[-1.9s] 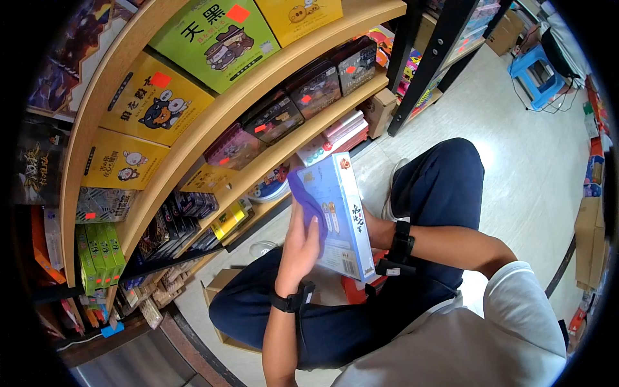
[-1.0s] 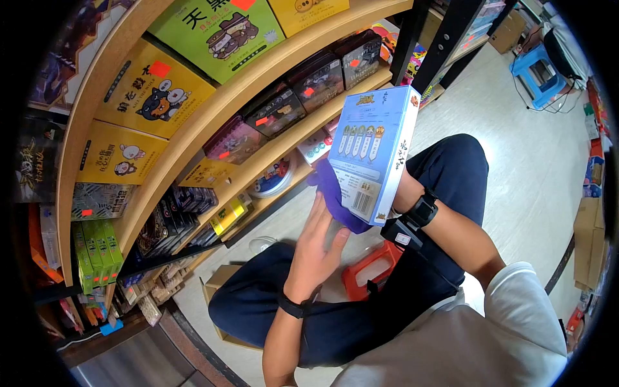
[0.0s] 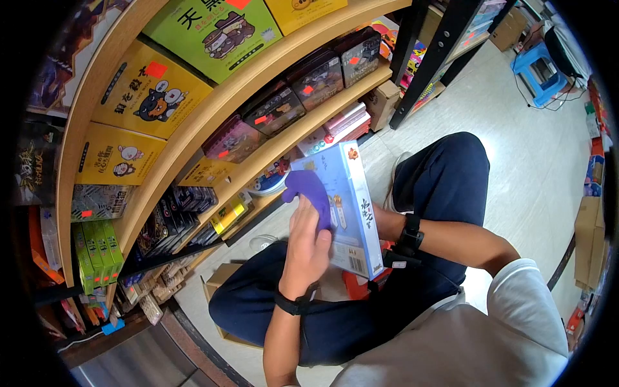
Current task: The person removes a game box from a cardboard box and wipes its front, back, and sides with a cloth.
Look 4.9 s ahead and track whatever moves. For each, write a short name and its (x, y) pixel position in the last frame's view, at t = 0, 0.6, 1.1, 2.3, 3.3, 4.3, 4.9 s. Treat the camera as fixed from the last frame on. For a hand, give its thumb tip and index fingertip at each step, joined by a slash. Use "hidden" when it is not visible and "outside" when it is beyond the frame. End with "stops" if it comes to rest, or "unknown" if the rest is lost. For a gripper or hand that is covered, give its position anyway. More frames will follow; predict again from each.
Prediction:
light blue game box: (341, 209) (338, 220) (352, 179) (340, 206) (336, 236) (353, 172) (340, 198)
purple cloth: (309, 193) (295, 189) (329, 201) (322, 223) (284, 212) (327, 218) (317, 221)
left hand: (329, 229)/(319, 194) (313, 216)/(298, 185) (332, 229)/(328, 209) (321, 225)/(314, 211) (284, 215)/(275, 202) (328, 236)/(323, 220) (318, 229)/(310, 216)
right hand: (331, 194)/(313, 193) (333, 193)/(309, 206) (354, 152)/(326, 166) (334, 185)/(313, 193) (324, 208)/(307, 223) (353, 148)/(325, 160) (336, 179)/(313, 183)

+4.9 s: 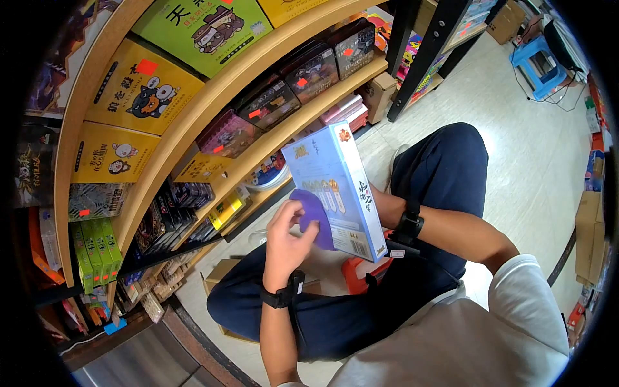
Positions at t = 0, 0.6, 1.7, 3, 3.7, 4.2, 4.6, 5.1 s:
light blue game box: (336, 191) (330, 229) (342, 174) (331, 219) (334, 203) (342, 180) (353, 153) (349, 163)
purple cloth: (312, 214) (280, 205) (319, 216) (279, 201) (297, 194) (316, 199) (325, 203) (328, 206)
left hand: (314, 222)/(306, 209) (281, 209)/(270, 197) (316, 230)/(315, 213) (280, 209)/(264, 194) (301, 212)/(292, 199) (322, 224)/(318, 210) (328, 228)/(325, 214) (331, 226)/(328, 216)
right hand: (330, 171)/(308, 176) (320, 197)/(301, 216) (336, 156)/(313, 163) (326, 192)/(303, 200) (329, 182)/(310, 189) (333, 158)/(306, 170) (354, 132)/(321, 146) (346, 138)/(318, 153)

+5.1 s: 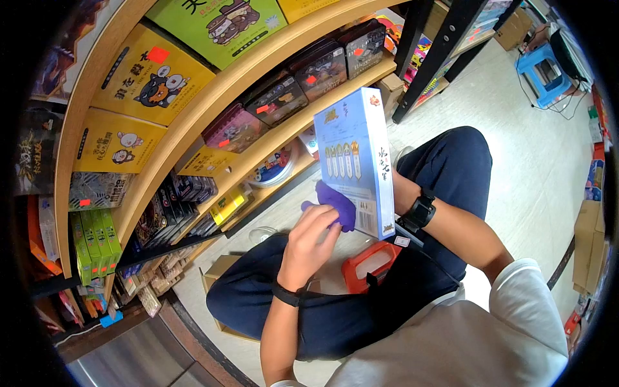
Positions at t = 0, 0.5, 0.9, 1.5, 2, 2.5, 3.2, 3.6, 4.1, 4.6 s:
light blue game box: (356, 162) (348, 183) (346, 192) (342, 204) (339, 225) (338, 242) (351, 200) (352, 205) (339, 220) (331, 220)
purple cloth: (335, 204) (333, 214) (329, 216) (320, 218) (291, 202) (239, 199) (316, 195) (312, 181) (301, 189) (309, 196)
left hand: (336, 224)/(334, 214) (333, 224)/(330, 209) (330, 223)/(327, 207) (319, 219)/(314, 205) (294, 205)/(285, 195) (208, 224)/(209, 201) (314, 224)/(313, 200) (322, 217)/(314, 188) (316, 211)/(288, 173) (321, 211)/(306, 181)
right hand: (354, 137)/(325, 151) (347, 160)/(321, 169) (339, 174)/(318, 179) (334, 192)/(316, 194) (326, 197)/(309, 208) (325, 222)/(311, 230) (341, 196)/(319, 203) (337, 202)/(314, 200) (335, 193)/(312, 201) (339, 181)/(332, 193)

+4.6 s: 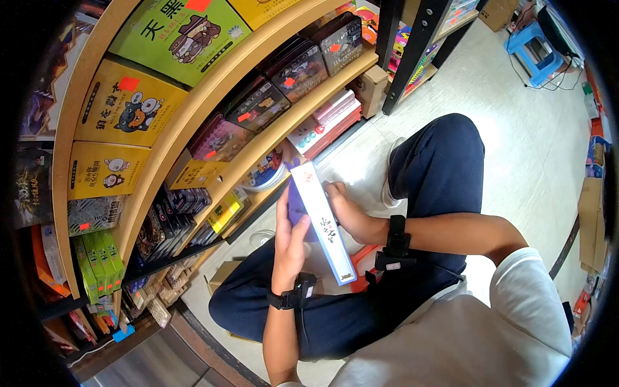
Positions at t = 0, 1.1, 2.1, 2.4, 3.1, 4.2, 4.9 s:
purple cloth: (295, 200) (290, 208) (286, 209) (286, 209) (281, 210) (268, 212) (271, 213)
left hand: (307, 215)/(292, 186) (303, 227)/(291, 191) (300, 226)/(287, 191) (297, 223)/(286, 191) (292, 220)/(283, 195) (271, 202)/(263, 190) (291, 216)/(277, 191)
right hand: (326, 182)/(322, 193) (325, 188)/(323, 197) (322, 187)/(323, 191) (321, 188)/(323, 192) (320, 191)/(321, 192) (318, 212)/(296, 216) (318, 198)/(295, 200)

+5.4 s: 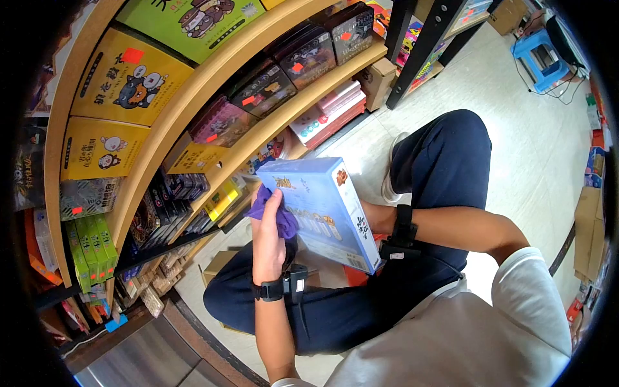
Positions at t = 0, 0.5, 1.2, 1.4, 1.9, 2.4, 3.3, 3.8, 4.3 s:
light blue game box: (321, 215) (322, 216) (334, 193) (321, 199) (286, 199) (292, 182) (298, 198) (317, 217) (311, 213)
purple cloth: (275, 212) (275, 211) (323, 207) (306, 208) (263, 209) (222, 211) (294, 180) (324, 188) (313, 190)
left hand: (276, 192)/(275, 179) (278, 195)/(279, 182) (339, 205)/(321, 184) (334, 208)/(317, 192) (254, 207)/(253, 197) (198, 213)/(207, 195) (298, 212)/(283, 182) (311, 219)/(309, 186) (306, 215)/(296, 188)
right hand: (321, 201)/(299, 193) (321, 186)/(297, 194) (335, 149)/(329, 155) (326, 157)/(324, 163) (310, 139)/(284, 161) (311, 152)/(293, 161) (315, 159)/(298, 174) (329, 180)/(312, 202) (326, 174)/(304, 191)

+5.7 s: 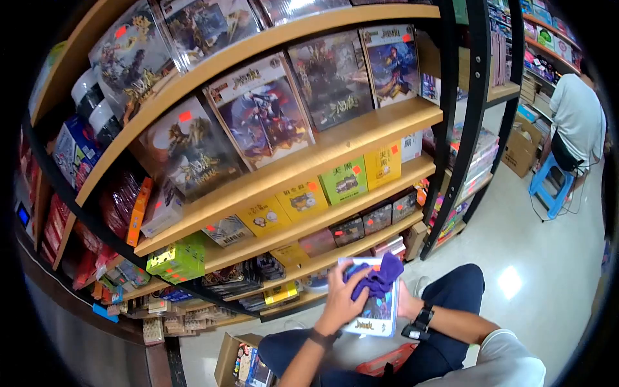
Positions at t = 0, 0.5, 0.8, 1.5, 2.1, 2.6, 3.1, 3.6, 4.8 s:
light blue game box: (369, 296) (373, 288) (373, 289) (368, 280) (371, 285) (374, 283) (381, 276) (369, 296) (360, 276)
purple cloth: (377, 277) (377, 264) (373, 263) (375, 269) (361, 261) (376, 271) (379, 276) (351, 266) (323, 266)
left hand: (366, 288)/(368, 269) (363, 275)/(363, 257) (360, 274)/(357, 255) (369, 284)/(367, 263) (356, 272)/(348, 256) (363, 278)/(365, 260) (366, 286)/(367, 270) (348, 270)/(337, 259) (332, 269)/(337, 265)
right hand: (387, 269)/(368, 276) (387, 268)/(372, 276) (384, 271)/(371, 273) (384, 261)/(367, 268) (388, 268)/(369, 274) (387, 263)/(370, 266) (391, 257)/(373, 262) (376, 278)/(361, 281) (373, 268)/(368, 260)

